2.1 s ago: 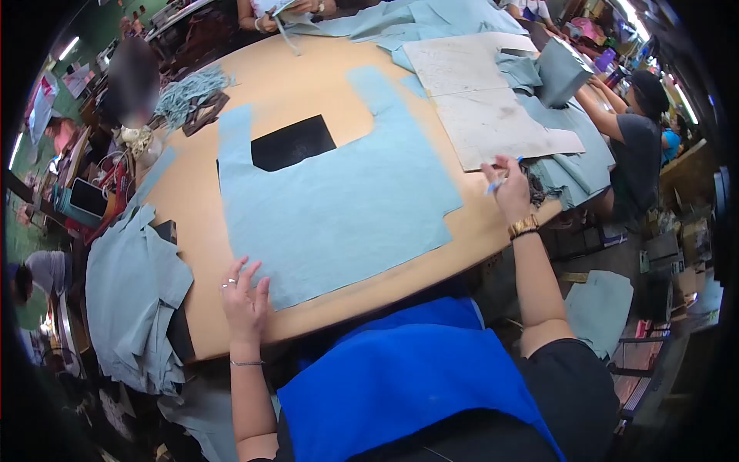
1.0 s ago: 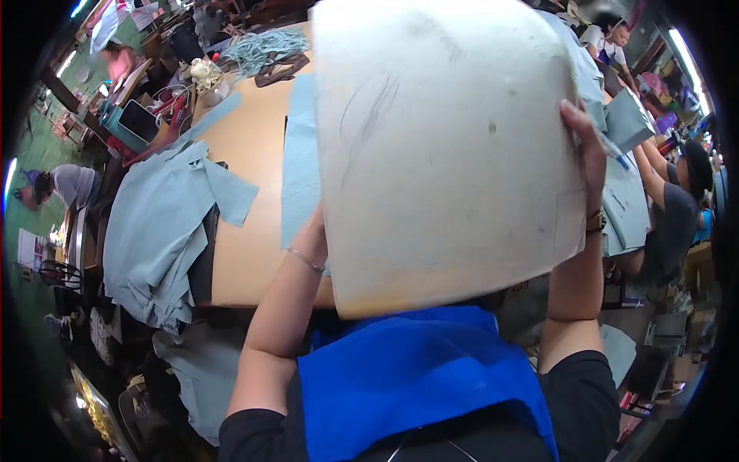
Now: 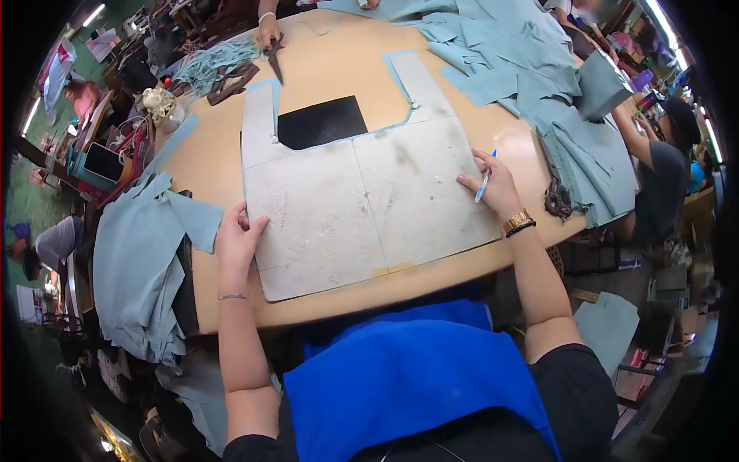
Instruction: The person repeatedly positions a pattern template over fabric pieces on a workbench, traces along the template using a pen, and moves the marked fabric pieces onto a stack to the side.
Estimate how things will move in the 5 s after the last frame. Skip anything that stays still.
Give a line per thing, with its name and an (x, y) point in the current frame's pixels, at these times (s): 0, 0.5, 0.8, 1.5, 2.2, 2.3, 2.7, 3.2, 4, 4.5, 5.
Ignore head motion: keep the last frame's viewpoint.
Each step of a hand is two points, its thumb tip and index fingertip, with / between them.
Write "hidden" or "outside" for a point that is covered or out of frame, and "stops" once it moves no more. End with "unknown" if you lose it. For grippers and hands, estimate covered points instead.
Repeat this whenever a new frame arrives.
blue ballpoint pen: (486, 177) (482, 170) (484, 167) (493, 177) (497, 175) (497, 178) (493, 177) (508, 179) (380, 126) stops
left hand: (264, 219)/(245, 204) (266, 219)/(245, 204) (264, 218)/(244, 203) (261, 217)/(243, 202) (263, 217)/(244, 203) (262, 219)/(243, 204) (258, 217)/(243, 201) (337, 157)/(334, 138) (342, 158)/(337, 142) (342, 168)/(335, 146) (343, 171)/(334, 147)
right hand: (459, 180)/(474, 153) (456, 176)/(471, 151) (469, 174)/(476, 157) (475, 177)/(478, 164) (474, 177)/(477, 162) (474, 179)/(477, 163) (473, 178)/(475, 166) (488, 159)/(487, 156) (357, 134)/(360, 134) stops

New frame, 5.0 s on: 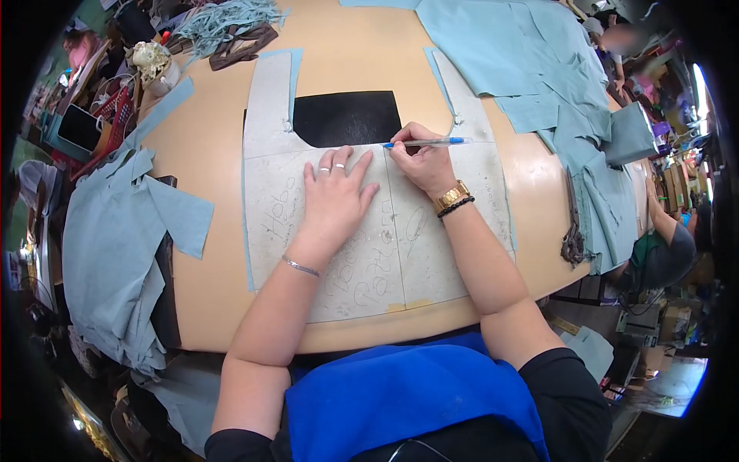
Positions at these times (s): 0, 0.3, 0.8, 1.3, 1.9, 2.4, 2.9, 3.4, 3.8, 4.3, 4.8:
cardboard pattern template: (395, 219) (395, 219) (395, 219) (395, 219) (395, 219) (395, 219) (395, 219) (403, 229) (413, 243) (569, 155) (565, 151)
blue ballpoint pen: (424, 142) (430, 131) (332, 108) (326, 111) (466, 106) (491, 123) (491, 123) (518, 191) (554, 216) (602, 240) (532, 222)
light blue U-cut fabric piece: (294, 83) (294, 83) (294, 83) (294, 83) (294, 83) (294, 83) (294, 83) (294, 83) (294, 83) (294, 83) (363, 214)
left hand: (372, 185)/(366, 154) (354, 205)/(325, 157) (351, 209)/(316, 156) (351, 208)/(314, 157) (352, 208)/(318, 154) (350, 208)/(319, 153) (352, 208)/(316, 155) (355, 221)/(327, 169) (331, 223)/(274, 184) (296, 218)/(237, 200) (240, 195)/(235, 192)
right hand: (394, 143)/(396, 143) (404, 128)/(402, 122) (306, 119)/(308, 120) (299, 125)/(302, 124) (440, 100)/(440, 100) (469, 120)/(470, 122) (470, 122)/(470, 124) (506, 176)/(513, 171) (534, 203)/(537, 187) (602, 220)/(622, 219) (523, 209)/(529, 195)

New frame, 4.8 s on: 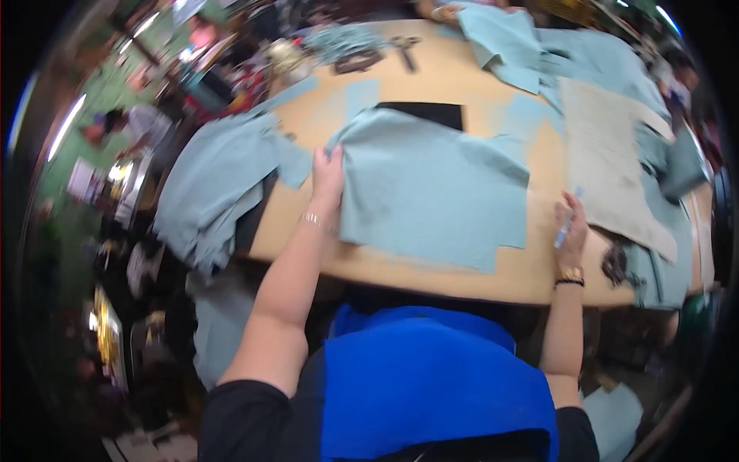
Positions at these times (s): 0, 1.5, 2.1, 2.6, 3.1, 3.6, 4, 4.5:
blue ballpoint pen: (568, 219) (558, 217) (560, 218) (486, 231) (582, 169) (561, 36) (527, 204) (613, 230)
light blue U-cut fabric piece: (427, 191) (233, 288) stops
light blue U-cut fabric piece: (219, 179) (219, 165) (368, 193) (387, 196) (416, 250) (429, 0) (438, 151) (377, 96)
left hand: (340, 145)/(337, 147) (207, 175)/(205, 169) (389, 249)/(394, 225) (363, 250)/(380, 238) (271, 187)/(262, 195) outside (346, 196)/(361, 183) (394, 266)/(397, 235)
right hand: (559, 204)/(566, 194) (551, 209)/(555, 198) (553, 207)/(560, 195) (478, 234)/(473, 223) (548, 176)/(546, 172) (557, 10)/(555, 2) (521, 206)/(518, 198) (603, 216)/(613, 226)

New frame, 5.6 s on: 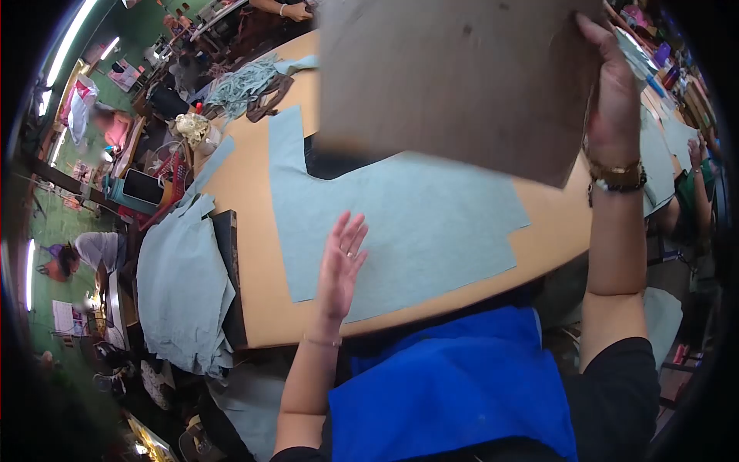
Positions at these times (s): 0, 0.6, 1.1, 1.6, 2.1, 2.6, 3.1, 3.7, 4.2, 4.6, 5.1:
cardboard pattern template: (456, 64) (400, 210) (403, 223) (403, 221) (405, 224) (397, 225) (410, 219) (399, 222) stops
blue ballpoint pen: (637, 67) (528, 176) (516, 180) (511, 171) (517, 172) (524, 174) (525, 176) (530, 171) (473, 146) (405, 148) (407, 150)
left hand: (337, 242)/(351, 213) (300, 263)/(282, 244) (307, 268)/(286, 251) (305, 267)/(285, 251) (303, 264)/(285, 248) (298, 266)/(284, 250) (297, 264)/(283, 249) (316, 235)/(300, 215) (374, 191)/(364, 166) (373, 190)/(362, 168) (368, 195)/(359, 175)
right hand: (590, 29)/(572, 13) (504, 162)/(501, 139) (494, 189)/(504, 158) (490, 182)/(500, 157) (501, 179)/(508, 163) (502, 177)/(506, 166) (506, 181)/(509, 170) (516, 153)/(510, 155) (460, 133)/(447, 135) (386, 157)/(390, 157) (386, 159)/(388, 159)

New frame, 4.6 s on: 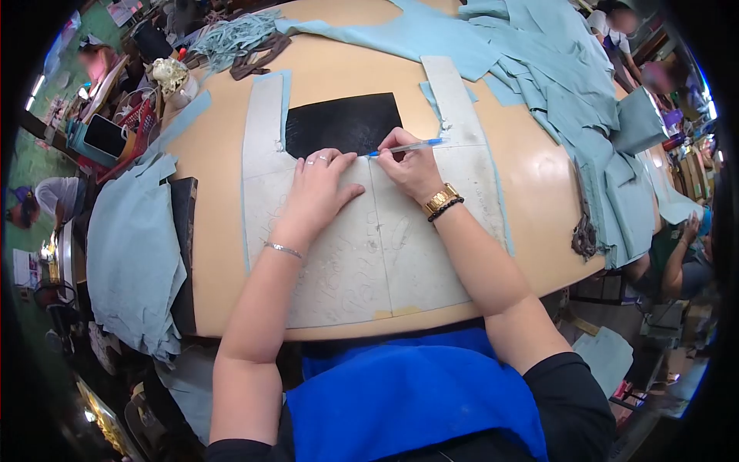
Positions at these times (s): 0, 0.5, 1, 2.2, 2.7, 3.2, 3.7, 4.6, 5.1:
cardboard pattern template: (379, 226) (379, 226) (379, 226) (379, 226) (379, 226) (382, 227) (386, 237) (552, 113) (552, 113)
blue ballpoint pen: (404, 148) (406, 151) (319, 126) (485, 123) (477, 124) (512, 154) (532, 198) (494, 193) (478, 200)
light blue U-cut fabric piece: (285, 98) (285, 98) (285, 98) (285, 98) (285, 98) (285, 98) (285, 98) (240, 242) (181, 449)
left hand: (358, 186)/(351, 159) (351, 191)/(346, 166) (337, 204)/(295, 164) (336, 202)/(296, 165) unknown
right hand: (380, 153)/(385, 153) (380, 155)/(382, 156) (297, 142)/(299, 141) (461, 121)/(461, 121) (453, 125)/(455, 127) (493, 135)/(488, 134) (506, 188)/(508, 176) (478, 188)/(488, 160) (459, 200)/(463, 173)

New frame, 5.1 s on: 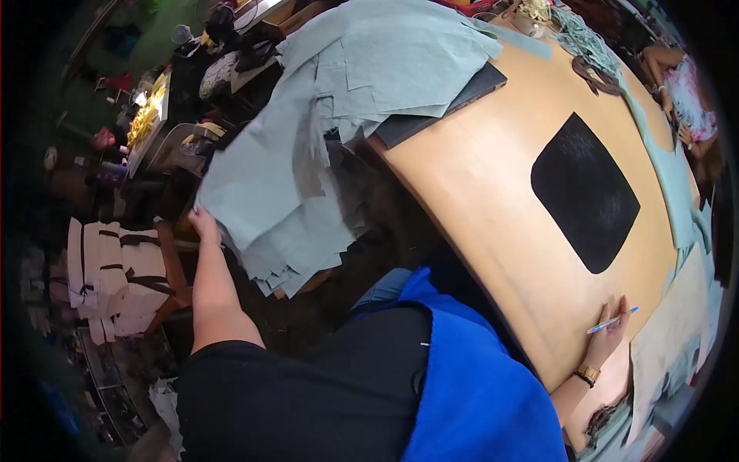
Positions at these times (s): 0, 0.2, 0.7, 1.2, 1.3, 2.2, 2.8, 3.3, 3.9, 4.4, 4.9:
blue ballpoint pen: (612, 320) (612, 321) (613, 320) (613, 317) (608, 295) (591, 218) (689, 164) hidden hidden (666, 305) (613, 386)
light blue U-cut fabric piece: (277, 202) (414, 260) stops
light blue U-cut fabric piece: (387, 58) (387, 58) (408, 48) (570, 118) (578, 129) (563, 118) (651, 127) (693, 111) (695, 181) (655, 204) (588, 263)
left hand: (200, 201)/(198, 203) (243, 183)/(225, 179) (369, 54)/(378, 42) (630, 227)/(633, 224) (619, 280)/(618, 273) (569, 162)/(564, 157) (586, 36)/(574, 24) unknown
right hand: (607, 307)/(623, 297) (607, 308)/(623, 298) (608, 309)/(624, 300) (600, 300)/(631, 285) (580, 279)/(628, 262) (574, 216)/(595, 196) (691, 154)/(689, 139) unknown

